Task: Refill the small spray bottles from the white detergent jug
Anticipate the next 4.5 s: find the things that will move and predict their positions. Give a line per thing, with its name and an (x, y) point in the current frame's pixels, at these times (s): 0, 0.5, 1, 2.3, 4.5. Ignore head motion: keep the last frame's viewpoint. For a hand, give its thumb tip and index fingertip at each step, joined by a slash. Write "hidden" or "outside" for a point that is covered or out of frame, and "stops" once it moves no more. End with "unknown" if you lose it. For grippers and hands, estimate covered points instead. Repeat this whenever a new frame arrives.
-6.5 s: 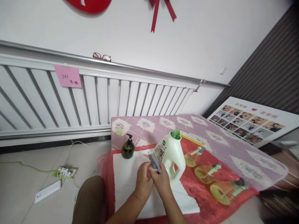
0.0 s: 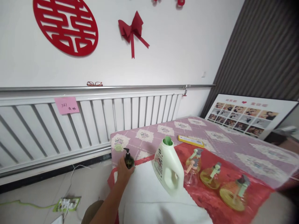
dark green round bottle: (129, 162) (139, 175) (149, 210) (150, 209) (143, 192)
black pump head: (127, 152) (135, 163) (146, 196) (135, 177) (135, 177)
left hand: (132, 166)/(124, 155) (140, 180)/(133, 165) unknown

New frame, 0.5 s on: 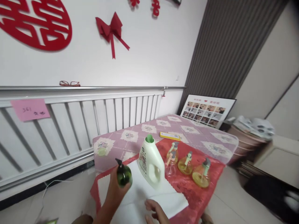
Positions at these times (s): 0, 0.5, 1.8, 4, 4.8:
dark green round bottle: (124, 176) (134, 207) (136, 207) (129, 191) (129, 191)
black pump head: (120, 164) (132, 194) (120, 178) stops
white detergent jug with green spout: (151, 162) (151, 162) (151, 162) hidden (164, 184)

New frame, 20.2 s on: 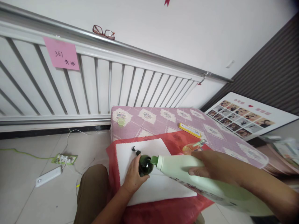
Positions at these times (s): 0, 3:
right hand: (191, 169)/(194, 166) (201, 161)/(199, 159)

